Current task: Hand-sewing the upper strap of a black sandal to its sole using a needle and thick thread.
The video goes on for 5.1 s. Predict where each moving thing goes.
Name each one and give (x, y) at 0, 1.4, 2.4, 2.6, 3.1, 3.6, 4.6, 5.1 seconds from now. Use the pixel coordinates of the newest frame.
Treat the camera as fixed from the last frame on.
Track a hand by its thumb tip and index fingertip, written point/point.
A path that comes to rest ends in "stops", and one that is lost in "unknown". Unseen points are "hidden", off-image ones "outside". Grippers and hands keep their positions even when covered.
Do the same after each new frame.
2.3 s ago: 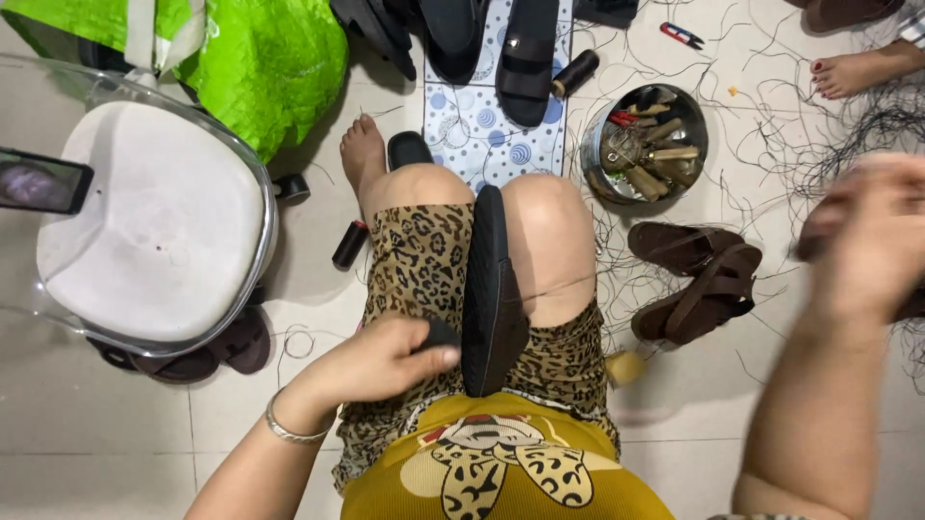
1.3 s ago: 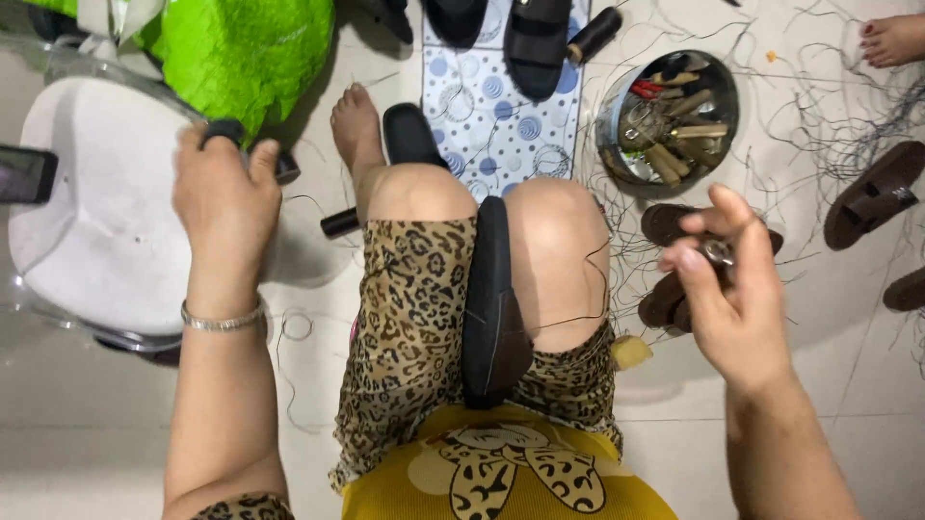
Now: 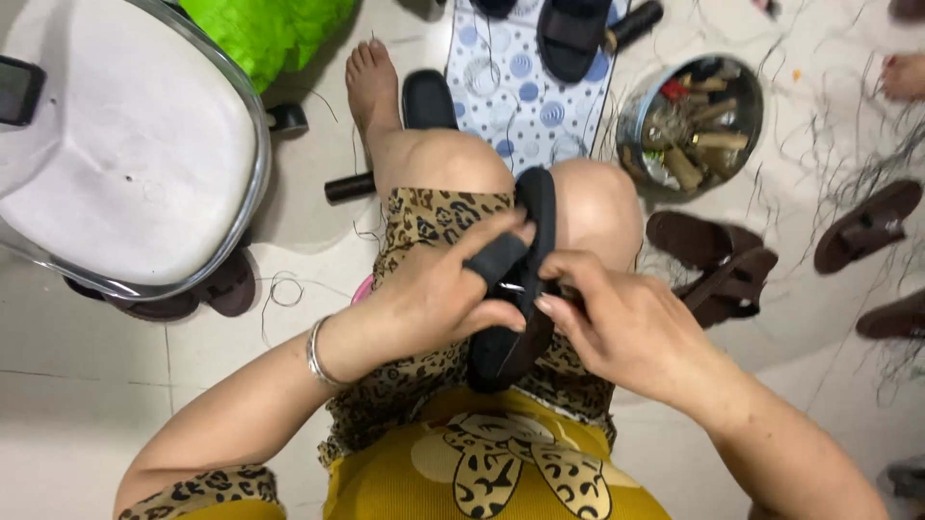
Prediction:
sewing awl with hooked needle: (538, 290) (694, 340) (608, 332) (572, 331) hidden hidden (581, 303) (535, 293)
thick dark sewing thread: hidden (569, 318) (580, 323) (552, 309) (569, 284) (604, 263) (597, 282) (607, 277)
left hand: (511, 313)/(511, 228) (540, 441)/(519, 422) (537, 431)/(502, 424) (535, 410)/(515, 412) (490, 340)/(490, 355) (495, 110)/(531, 141) (507, 324)/(522, 218) (516, 321)/(527, 218)
right hand: (553, 303)/(557, 267) (632, 358)/(627, 356) (575, 328)/(566, 337) (536, 334)/(523, 316) (749, 240)/(767, 215) (586, 336)/(567, 352) (587, 333)/(550, 293) (558, 314)/(564, 295)

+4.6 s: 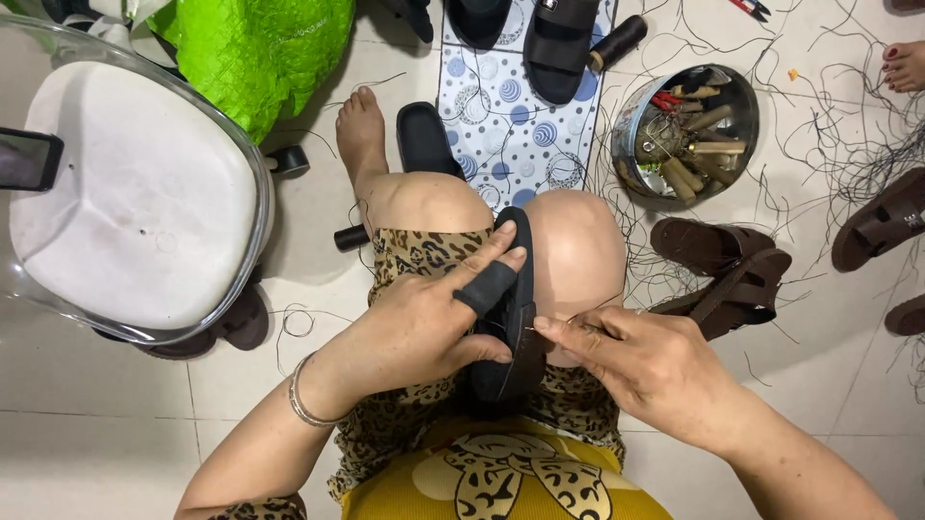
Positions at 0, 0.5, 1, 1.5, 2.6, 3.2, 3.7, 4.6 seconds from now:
sewing awl with hooked needle: (575, 329) (528, 321) (548, 320) (644, 340) (627, 377) hidden hidden (585, 326)
thick dark sewing thread: (590, 308) (597, 304) (606, 301) (569, 325) (567, 373) (573, 325) (447, 248) (600, 285)
left hand: (501, 354)/(510, 249) (510, 350)/(515, 247) (492, 344)/(495, 341) (503, 382)/(492, 387) (531, 502)/(494, 490) (489, 358)/(502, 364) (387, 64)/(431, 79) (492, 358)/(504, 241)
right hand: (583, 358)/(542, 322) (552, 340)/(557, 322) (559, 327)/(561, 299) (628, 363)/(614, 316) (577, 391)/(564, 390) (653, 292)/(667, 254) (582, 363)/(564, 381) (598, 358)/(540, 321)

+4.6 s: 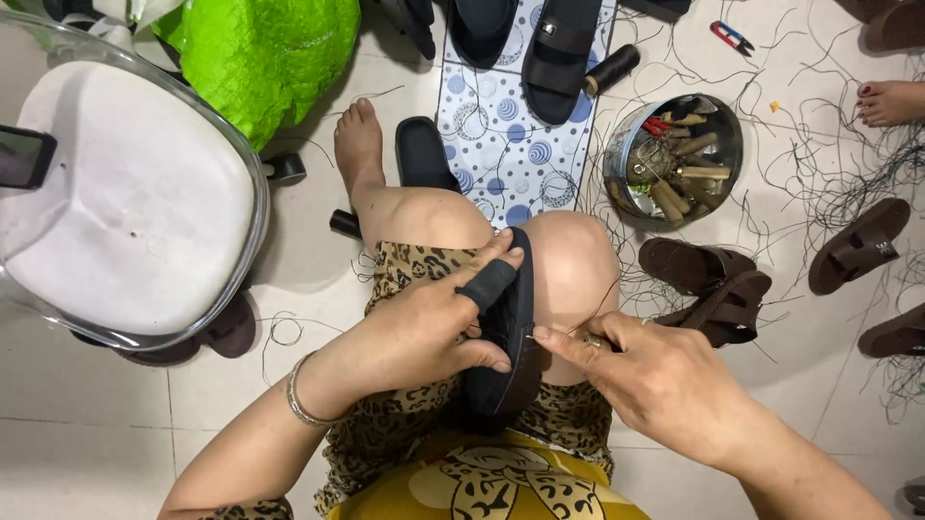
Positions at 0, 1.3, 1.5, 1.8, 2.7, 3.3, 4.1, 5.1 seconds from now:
sewing awl with hooked needle: (587, 339) (563, 331) (540, 328) (746, 376) (675, 367) (623, 360) hidden (547, 319)
thick dark sewing thread: (603, 299) (607, 310) (605, 305) (585, 333) (594, 327) (589, 348) (627, 284) (588, 263)
left hand: (495, 367)/(512, 252) (479, 381)/(486, 369) (502, 354)/(510, 336) (478, 324)/(479, 290) (313, 245)/(305, 228) (505, 355)/(455, 355) (423, 296)/(413, 242) (514, 352)/(519, 256)
right hand: (597, 371)/(544, 332) (560, 347)/(565, 313) (573, 346)/(574, 322) (702, 388)/(679, 336) (910, 260)/outside (580, 361)/(567, 364) (624, 350)/(591, 312) (604, 349)/(575, 313)

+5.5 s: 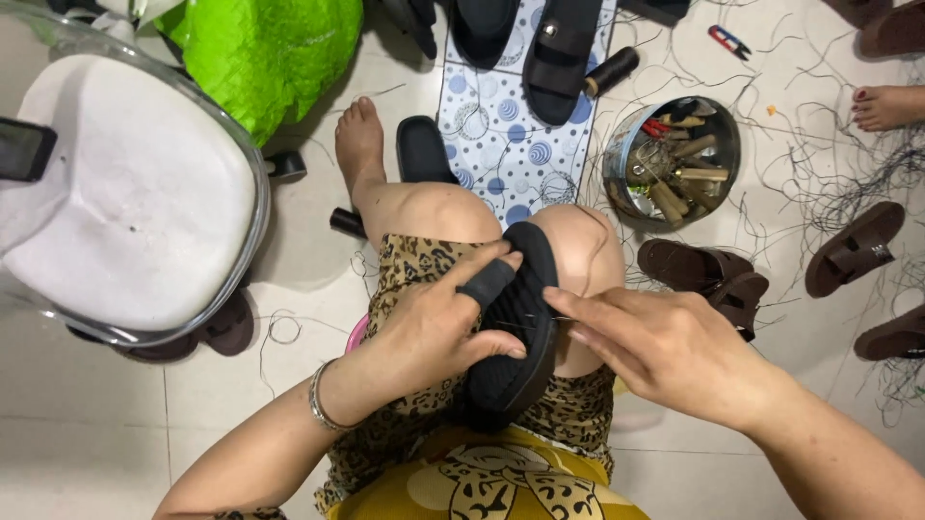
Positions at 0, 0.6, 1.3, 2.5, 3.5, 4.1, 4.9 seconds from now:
sewing awl with hooked needle: (564, 319) (547, 320) (571, 315) hidden hidden (582, 337) (519, 315)
thick dark sewing thread: (596, 257) (596, 257) (573, 273) (582, 310) (573, 317) (601, 289) (584, 251)
left hand: (517, 355)/(512, 260) (521, 356)/(522, 249) (511, 330)/(520, 295) (352, 261)/(354, 226) (461, 381)/(436, 390) (509, 361)/(519, 257) (512, 345)/(517, 274)
right hand: (585, 336)/(554, 294) (564, 335)/(545, 291) (646, 335)/(603, 284) (840, 222)/(849, 208) (630, 275)/(627, 272) (595, 364)/(552, 329) (554, 326)/(563, 321)

